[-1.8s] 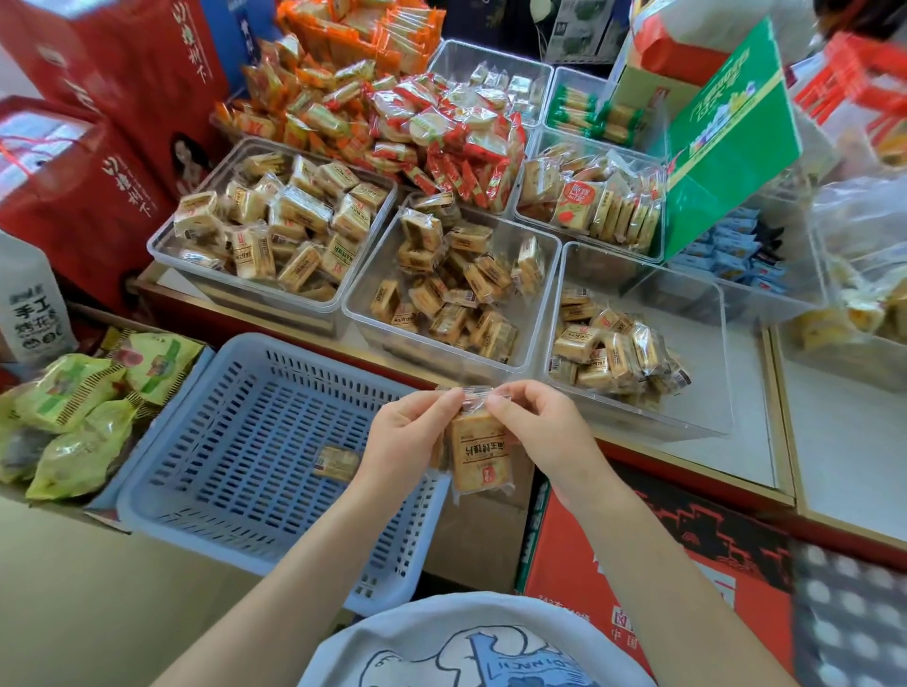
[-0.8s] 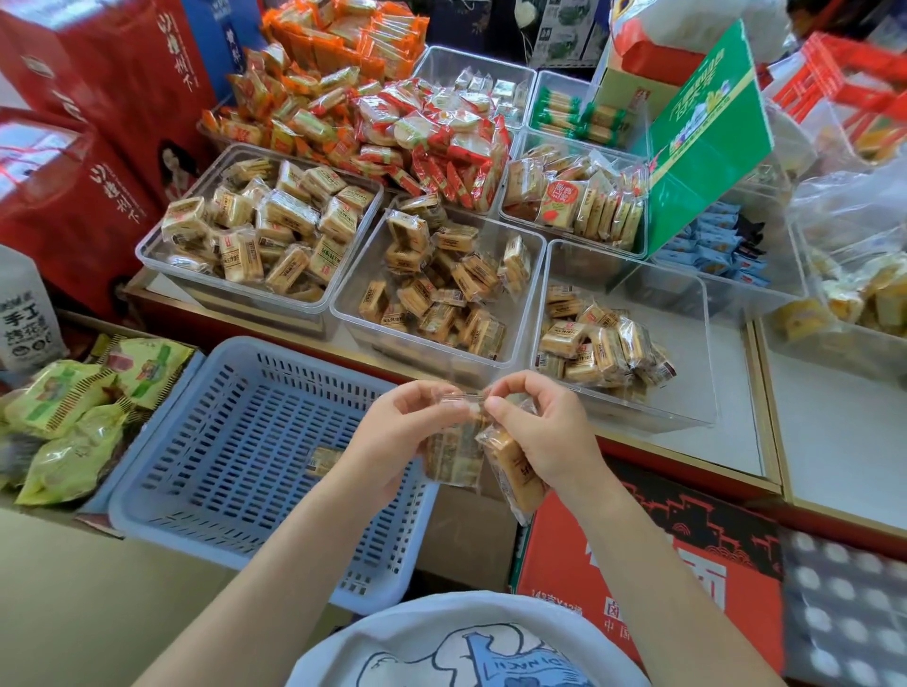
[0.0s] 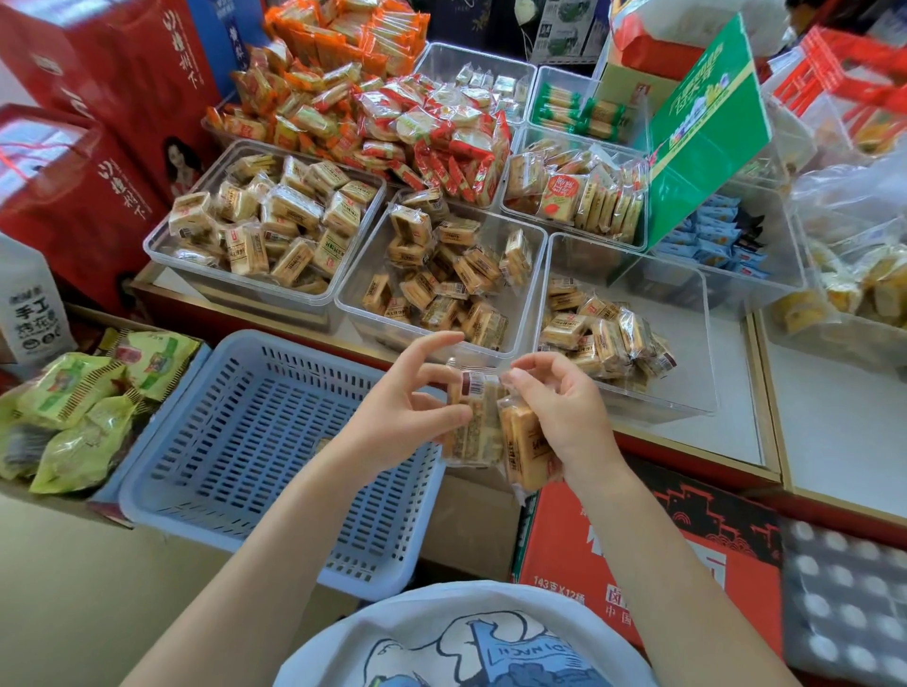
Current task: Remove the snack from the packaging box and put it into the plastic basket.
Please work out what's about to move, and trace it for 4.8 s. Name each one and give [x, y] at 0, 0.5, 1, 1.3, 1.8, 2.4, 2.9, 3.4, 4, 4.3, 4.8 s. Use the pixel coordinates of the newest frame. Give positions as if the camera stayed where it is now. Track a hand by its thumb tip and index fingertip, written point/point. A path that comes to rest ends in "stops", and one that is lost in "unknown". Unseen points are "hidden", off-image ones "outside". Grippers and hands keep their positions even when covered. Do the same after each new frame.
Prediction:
clear-wrapped cracker packet: [526, 448] [511, 457] [509, 455] [508, 455] [515, 444] [512, 414] [469, 390] [506, 390] [537, 367] [574, 341] [619, 311]
clear-wrapped cracker packet: [473, 418] [456, 388] [451, 408] [451, 438] [471, 429] [461, 417] [444, 417] [437, 411] [465, 394] [493, 372] [550, 365]
left hand: [470, 405]/[462, 333] [435, 365]/[440, 360] [463, 400]/[457, 377] [461, 403]/[451, 389] [452, 374]/[462, 377] [483, 404]/[464, 378] [445, 368]/[443, 375] [421, 379]/[440, 381] [467, 333]/[496, 366] [510, 317]/[512, 337] [566, 285]/[562, 300]
right hand: [510, 365]/[511, 364] [484, 386]/[486, 391] [476, 379]/[479, 370] [476, 385]/[478, 385] [491, 372]/[491, 373] [519, 334]/[510, 351] [483, 372]/[483, 362] [510, 372]/[495, 368] [543, 352]/[528, 354] [592, 324]/[569, 320] [636, 277]/[624, 299]

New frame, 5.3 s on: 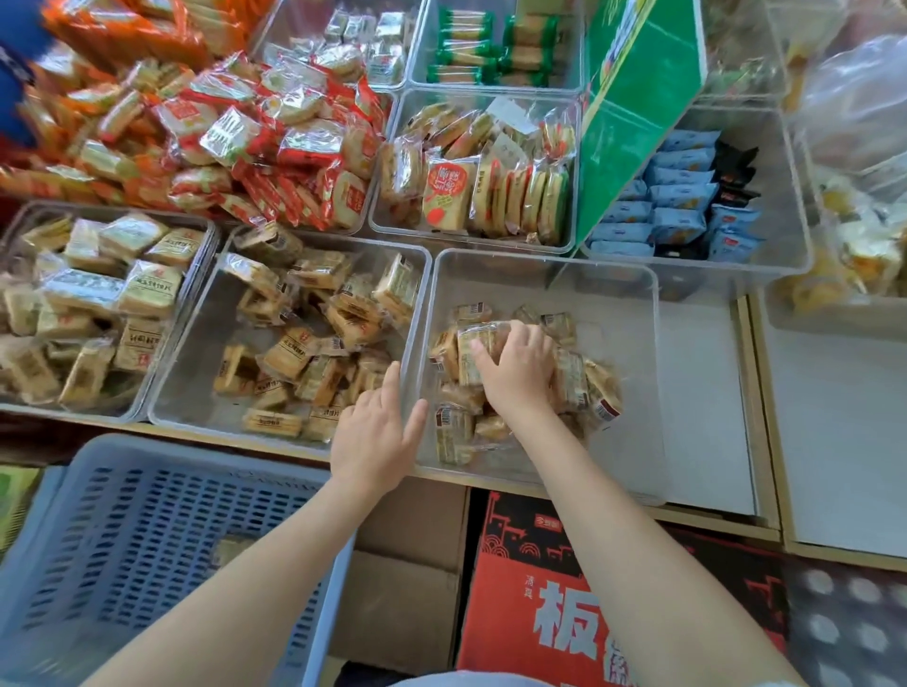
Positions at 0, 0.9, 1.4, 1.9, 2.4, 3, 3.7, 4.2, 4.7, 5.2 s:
clear-wrapped cracker packet: [252, 275] [252, 275] [249, 273] [265, 296] [255, 321] [237, 452] [248, 567] [212, 559] [157, 608] [126, 620]
clear-wrapped cracker packet: hidden hidden hidden hidden [259, 355] [232, 526] [248, 636] [287, 626] [238, 618] [114, 654]
left hand: [423, 397]/[387, 360] [263, 361]/[242, 338] [207, 350]/[183, 324] [207, 350]/[185, 325] [207, 351]/[187, 324] [232, 486]/[226, 446] [219, 578]/[271, 534] [174, 554]/[215, 538] [133, 607]/[191, 591] [165, 609]/[197, 601]
right hand: [477, 338]/[504, 326] [320, 309]/[342, 295] [238, 289]/[260, 286] [249, 290]/[296, 308] [247, 324]/[267, 336] [239, 493]/[284, 450] [270, 581]/[282, 557] [311, 558]/[319, 542] [266, 564]/[265, 533] [168, 624]/[203, 584]

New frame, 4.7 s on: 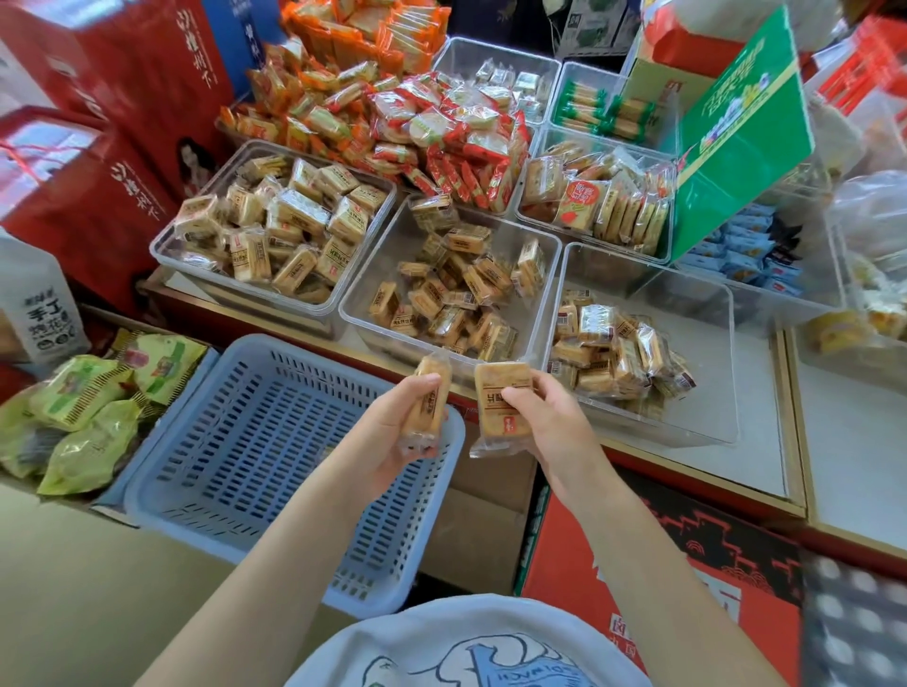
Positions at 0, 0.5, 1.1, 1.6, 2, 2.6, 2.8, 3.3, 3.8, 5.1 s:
clear-wrapped cracker packet: [427, 401] [399, 408] [372, 422] [355, 423] [308, 427] [298, 479] [305, 460] [407, 412] [618, 485] [782, 492]
clear-wrapped cracker packet: [503, 405] [449, 392] [436, 409] [410, 399] [377, 415] [352, 458] stops
left hand: [444, 378]/[450, 395] [449, 393]/[465, 396] [421, 405]/[411, 408] [417, 442]/[381, 394] [360, 439]/[331, 414] [334, 468]/[311, 468] [342, 462]/[314, 445] [462, 422]/[402, 380] [584, 418]/[579, 430] [771, 486]/[741, 457]
right hand: [505, 388]/[498, 371] [462, 396]/[471, 385] [467, 398]/[462, 400] [416, 393]/[420, 398] [373, 406]/[372, 408] [359, 448]/[355, 453] [329, 439]/[327, 452] [433, 390]/[433, 396] [619, 415]/[617, 418] [748, 452]/[745, 482]

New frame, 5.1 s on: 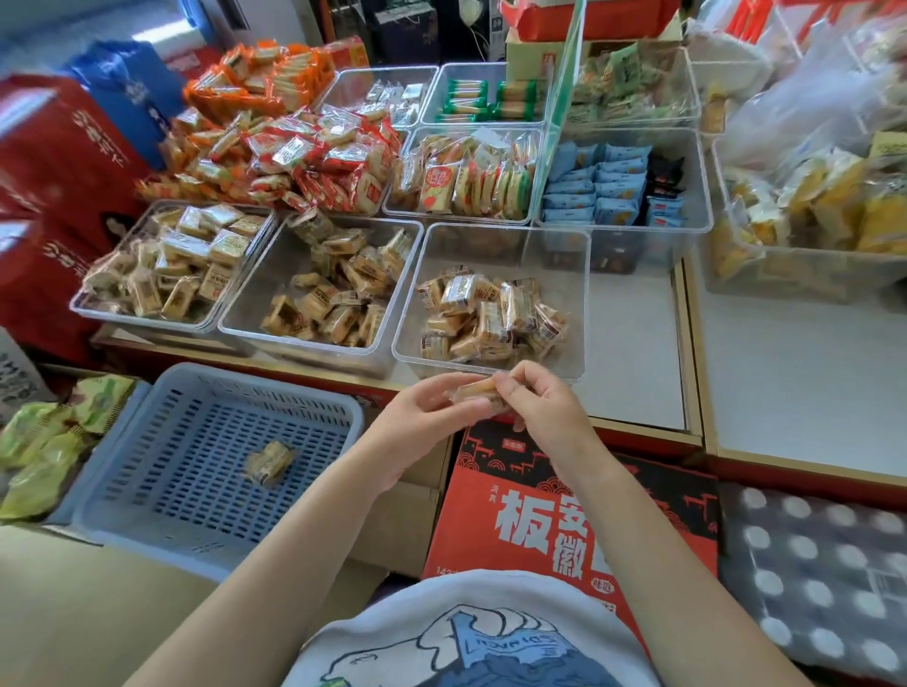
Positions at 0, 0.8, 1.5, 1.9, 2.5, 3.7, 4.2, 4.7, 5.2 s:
clear-wrapped cracker packet: [479, 394] [481, 420] [444, 364] [433, 328] hidden hidden hidden hidden hidden
clear-wrapped cracker packet: hidden hidden hidden hidden [303, 295] [279, 313] [283, 315] [280, 297] [367, 389]
clear-wrapped cracker packet: hidden hidden hidden hidden hidden [250, 310] [258, 311] [256, 273] [362, 386]
left hand: [492, 394]/[491, 376] [466, 372]/[468, 373] [428, 344]/[421, 337] [399, 337]/[385, 308] [280, 307]/[262, 285] [267, 310]/[232, 286] [271, 317]/[231, 285] [283, 300]/[280, 295] [383, 395]/[378, 355]
right hand: [496, 371]/[499, 399] [493, 372]/[490, 380] [446, 336]/[456, 334] [434, 326]/[448, 318] [336, 280]/[345, 286] [266, 320]/[286, 291] [264, 317]/[296, 300] [280, 280]/[291, 297] [388, 362]/[387, 376]

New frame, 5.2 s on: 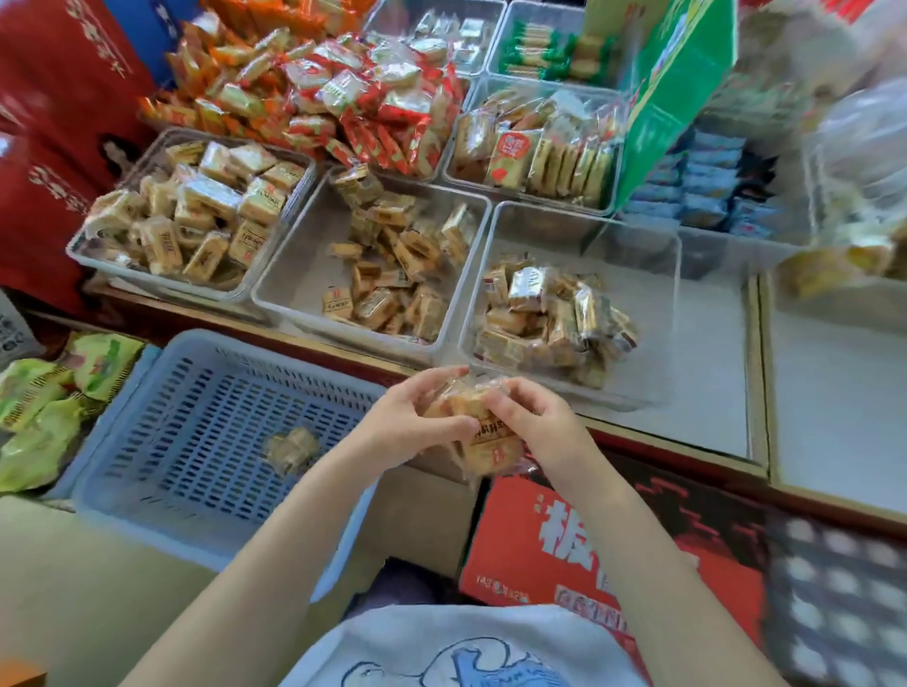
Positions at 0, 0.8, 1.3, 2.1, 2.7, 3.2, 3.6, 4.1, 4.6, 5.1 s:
clear-wrapped cracker packet: [456, 411] [521, 473] [532, 502] [525, 450] [547, 466] [544, 497] [536, 463] [517, 453] [503, 426] [536, 388]
clear-wrapped cracker packet: [490, 433] [636, 529] [649, 562] [647, 548] [635, 559] [630, 542] [603, 503] [580, 476] [525, 392] [580, 369]
left hand: [481, 423]/[473, 372] [540, 434]/[542, 435] [559, 452]/[559, 465] [533, 444]/[509, 421] [573, 498]/[566, 458] [581, 472]/[568, 465] [602, 489]/[551, 432] [584, 489]/[537, 421] [533, 395]/[502, 388] [579, 361]/[553, 349]
right hand: [492, 388]/[482, 399] [583, 432]/[584, 463] [583, 465]/[590, 479] [599, 455]/[591, 449] [592, 462]/[590, 479] [597, 448]/[595, 463] [600, 421]/[596, 436] [598, 409]/[600, 432] [569, 405]/[567, 423] [583, 360]/[586, 359]

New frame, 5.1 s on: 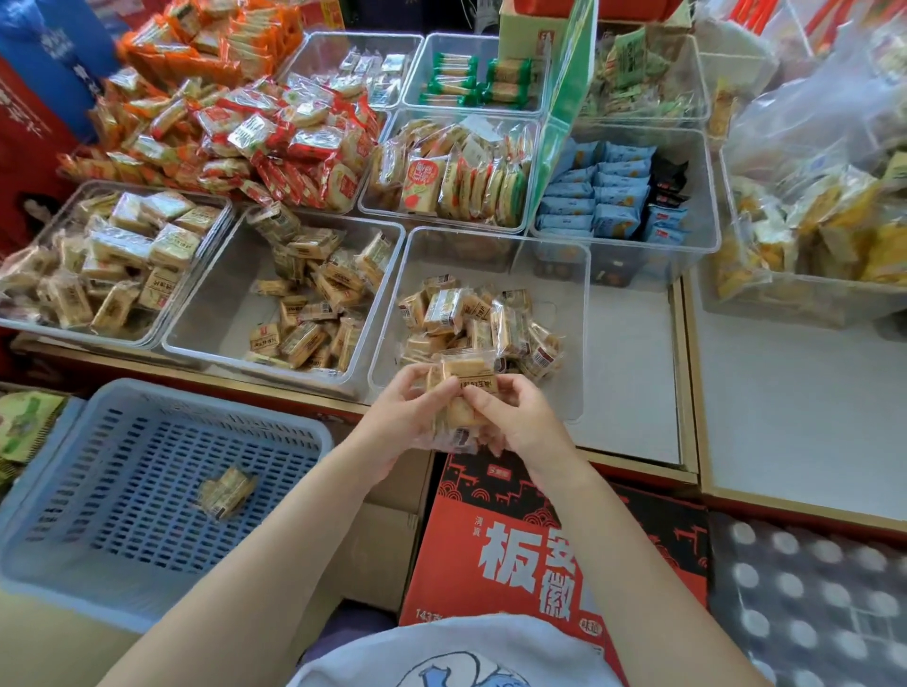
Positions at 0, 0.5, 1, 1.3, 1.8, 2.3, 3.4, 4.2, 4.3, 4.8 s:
clear-wrapped cracker packet: [442, 411] [450, 342] [446, 303] stops
clear-wrapped cracker packet: [469, 390] [481, 339] [444, 344] stops
clear-wrapped cracker packet: hidden hidden hidden hidden [303, 337] [287, 333] [251, 339] [315, 388] [347, 403] [399, 496]
clear-wrapped cracker packet: hidden [267, 365] [267, 365] [267, 365] [267, 365] [267, 365] [241, 346] [258, 370] [274, 385] [358, 459]
left hand: [462, 383]/[448, 371] [453, 340]/[444, 300] [436, 344]/[430, 307] [280, 356]/[256, 336] [248, 364]/[181, 329] [238, 351]/[177, 328] [239, 352]/[178, 327] [244, 365]/[269, 368] [265, 384]/[285, 382] [381, 424]/[407, 438]
right hand: [468, 381]/[481, 378] [496, 315]/[503, 293] [459, 317]/[470, 309] [312, 303]/[325, 302] [285, 330]/[334, 309] [274, 337]/[296, 317] [212, 326]/[251, 349] [313, 380]/[319, 357] [355, 397]/[349, 360] [353, 465]/[379, 420]

